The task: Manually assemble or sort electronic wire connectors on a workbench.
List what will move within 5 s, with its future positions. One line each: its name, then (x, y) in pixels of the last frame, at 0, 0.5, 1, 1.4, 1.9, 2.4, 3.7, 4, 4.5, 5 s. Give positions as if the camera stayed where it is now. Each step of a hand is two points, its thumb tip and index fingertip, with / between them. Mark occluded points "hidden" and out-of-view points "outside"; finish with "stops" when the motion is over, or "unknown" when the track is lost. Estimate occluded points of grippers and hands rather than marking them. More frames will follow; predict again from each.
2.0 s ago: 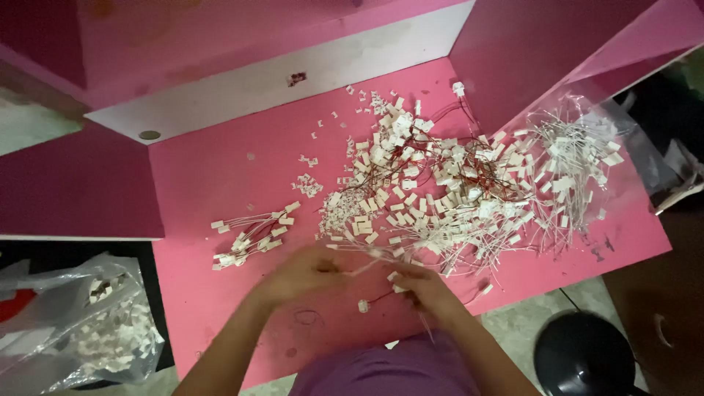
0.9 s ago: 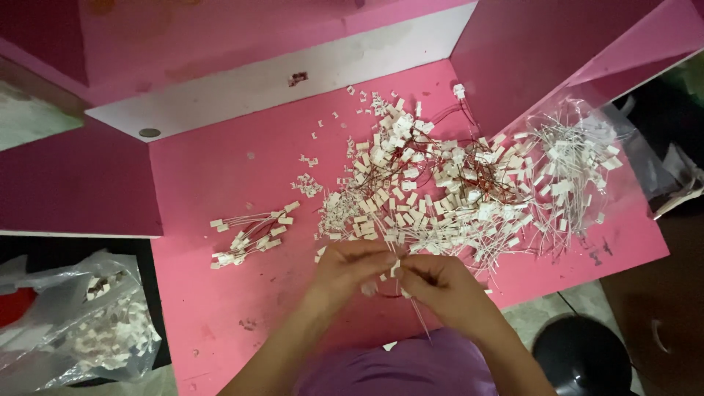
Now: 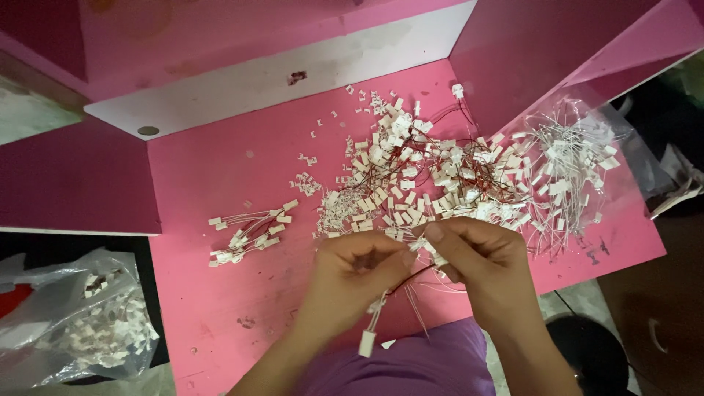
red-black wire lead with white plug: (405, 282) (411, 297) (411, 298) (406, 300) (399, 288) (397, 292) (402, 261) (399, 258) (383, 262) hidden
white wire lead with connector: (376, 314) (373, 307) (414, 254) (374, 299) (375, 296) (374, 297) hidden hidden hidden hidden
left hand: (406, 261)/(411, 259) (404, 256)/(410, 259) (406, 267)/(404, 271) (408, 261)/(407, 270) (402, 277)/(391, 284) (391, 281)/(385, 285) (391, 263)/(385, 270) (394, 257)/(383, 265) (372, 271)/(376, 265) (259, 235)/(252, 235)
right hand: (438, 232)/(430, 230) (437, 232)/(430, 235) (428, 241)/(423, 242) (423, 242)/(417, 243) (438, 243)/(424, 243) (439, 247)/(422, 248) (412, 253)/(401, 247) (405, 253)/(395, 245) (391, 260)/(381, 250) (402, 253)/(397, 244)

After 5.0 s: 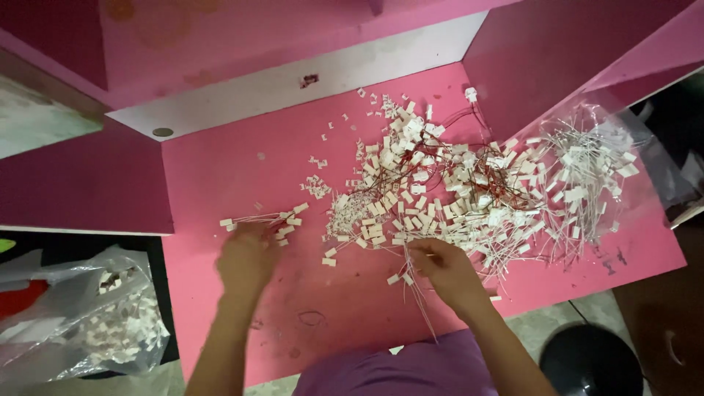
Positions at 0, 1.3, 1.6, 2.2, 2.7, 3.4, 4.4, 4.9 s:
red-black wire lead with white plug: hidden (371, 136) (293, 186) (284, 268) (347, 261) (418, 290) (433, 253) (427, 255)
left hand: (272, 237)/(265, 236) (376, 145)/(376, 127) (294, 188)/(294, 177) (274, 262)/(273, 246) (335, 244)/(341, 236) (425, 243)/(436, 240) (421, 256)/(428, 274) (421, 265)/(443, 288)
right hand: (413, 257)/(408, 247) (335, 228)/(337, 203) (346, 224)/(352, 199) (310, 290)/(302, 263) (367, 257)/(350, 257) (447, 234)/(432, 223) (443, 236)/(424, 241) (437, 238)/(421, 241)

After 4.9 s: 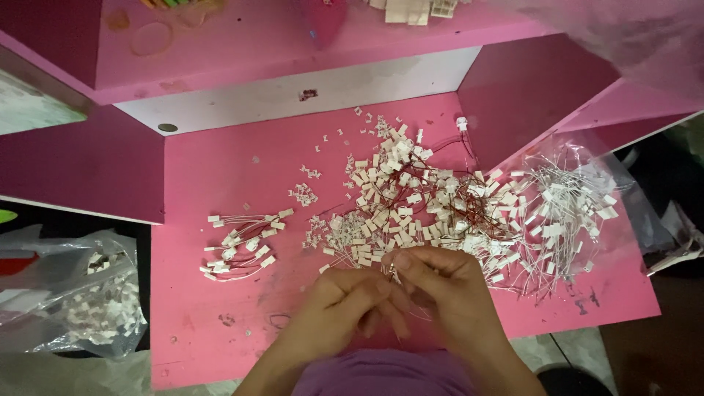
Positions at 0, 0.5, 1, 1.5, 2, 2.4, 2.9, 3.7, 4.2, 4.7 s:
red-black wire lead with white plug: (392, 275) (377, 266) (362, 298) (389, 281) (391, 280) (366, 297) (390, 262) (396, 256) (399, 251) (394, 251)
cream connector housing: hidden (401, 262) (398, 276) (417, 274) (409, 278) (408, 282) (419, 257) (405, 248) (404, 236) (412, 241)
left hand: (383, 283)/(402, 309) (366, 274)/(378, 275) (367, 275)/(376, 286) (371, 284)/(376, 297) (386, 281)/(382, 296) (384, 286)/(386, 301) (332, 207)/(329, 214) (396, 238)/(404, 227) (396, 241)/(401, 226) (406, 252)/(409, 231)
right hand: (403, 260)/(390, 261) (421, 254)/(394, 229) (399, 287)/(395, 254) (413, 288)/(406, 267) (404, 292)/(397, 270) (404, 295)/(397, 276) (414, 267)/(409, 251) (404, 243)/(400, 252) (416, 238)/(406, 235) (432, 235)/(423, 235)

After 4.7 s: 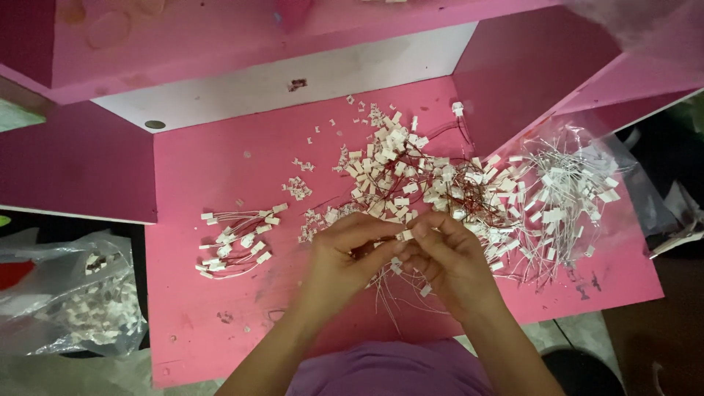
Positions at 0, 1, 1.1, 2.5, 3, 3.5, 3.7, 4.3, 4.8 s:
red-black wire lead with white plug: (385, 245) (381, 302) (381, 322) (394, 272) (396, 269) (404, 258) (404, 255) (397, 255) (391, 246)
cream connector housing: (404, 235) (398, 273) (385, 293) (416, 247) (422, 239) (415, 239) (411, 241) (409, 235) (393, 239)
white wire lead with connector: hidden (340, 273) (340, 271) (363, 282) (404, 251) (402, 248) hidden hidden hidden
left hand: (396, 246)/(399, 224) (333, 264)/(327, 265) (340, 274)/(343, 274) (393, 243)/(402, 248) (390, 260)/(391, 270) (394, 255)/(388, 267) (392, 253)/(384, 267) (388, 244)/(399, 255) (386, 249)/(382, 257)
right hand: (424, 228)/(415, 228) (395, 249)/(397, 267) (376, 268)/(374, 282) (417, 223)/(414, 237) (430, 214)/(416, 229) (417, 219)/(408, 218) (409, 224)/(405, 220) (419, 225)/(406, 212) (405, 236)/(399, 223)

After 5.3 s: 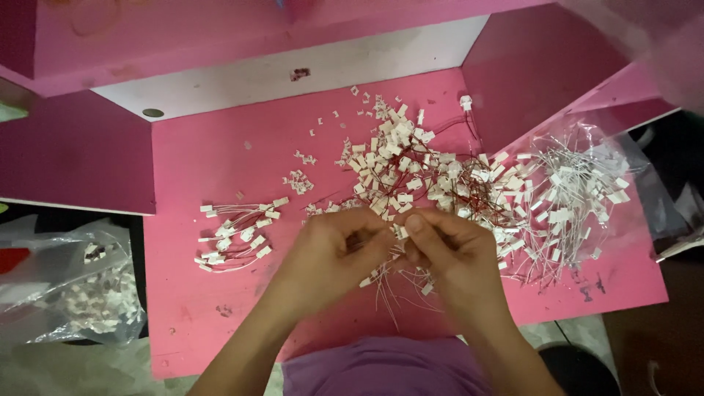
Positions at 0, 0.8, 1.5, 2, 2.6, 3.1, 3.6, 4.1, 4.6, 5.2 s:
red-black wire lead with white plug: (394, 242) (383, 252) (405, 231) (416, 250) (237, 247) (238, 256) stops
cream connector housing: (401, 232) (406, 243) (417, 216) (415, 231) hidden hidden hidden hidden hidden hidden
white wire lead with connector: (380, 253) (364, 266) (382, 226) (385, 244) (240, 239) hidden hidden hidden hidden hidden
red-black wire lead with white plug: hidden hidden hidden hidden hidden hidden hidden (362, 191) (376, 217) (380, 254)
left hand: (391, 242)/(392, 249) (320, 162)/(321, 156) (405, 231)/(410, 215) (412, 244)/(413, 225) (250, 231)/(247, 223) (357, 175)/(356, 177) (360, 171)/(367, 164) (353, 189)/(348, 186) (377, 220)/(381, 217) (401, 224)/(407, 226)
right hand: (415, 221)/(402, 214) (413, 230)/(402, 238) (421, 222)/(418, 225) (426, 229)/(425, 232) (433, 223)/(432, 224) (355, 249)/(353, 238) (347, 245)/(353, 244) (372, 218)/(362, 219) (374, 229)/(372, 233) (421, 203)/(409, 207)

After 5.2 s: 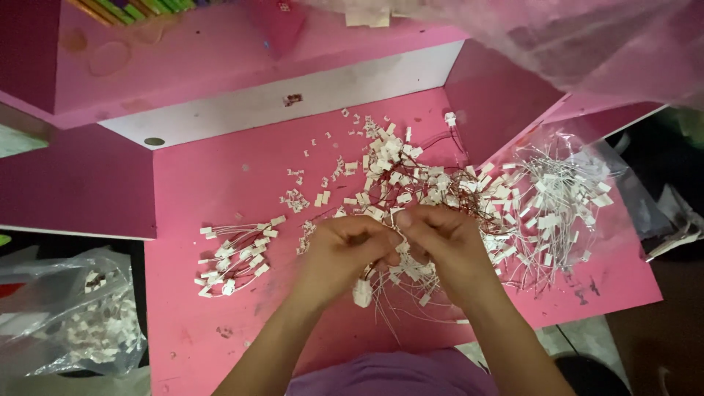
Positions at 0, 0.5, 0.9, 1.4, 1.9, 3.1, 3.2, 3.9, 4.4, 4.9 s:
red-black wire lead with white plug: (372, 270) (370, 275) (368, 279) (348, 283) (351, 282) (347, 283) (357, 277) (349, 272) (373, 259) (364, 267)
cream connector housing: hidden hidden hidden (406, 232) (411, 248) (395, 255) (406, 247) (394, 252) (409, 253) (379, 248)
left hand: (390, 240)/(396, 242) (389, 244)/(398, 252) (386, 252)/(397, 260) (371, 262)/(377, 270) (373, 262)/(375, 273) (372, 262)/(373, 276) (382, 260)/(386, 274) (374, 256)/(379, 267) (325, 245)/(327, 249) (343, 241)/(343, 238)
right hand: (408, 219)/(398, 224) (408, 225)/(399, 226) (400, 233)/(397, 239) (411, 251)/(394, 208) (409, 262)/(396, 244) (397, 265)/(384, 248) (407, 261)/(395, 242) (394, 262)/(382, 243) (405, 262)/(396, 251) (379, 252)/(377, 257)

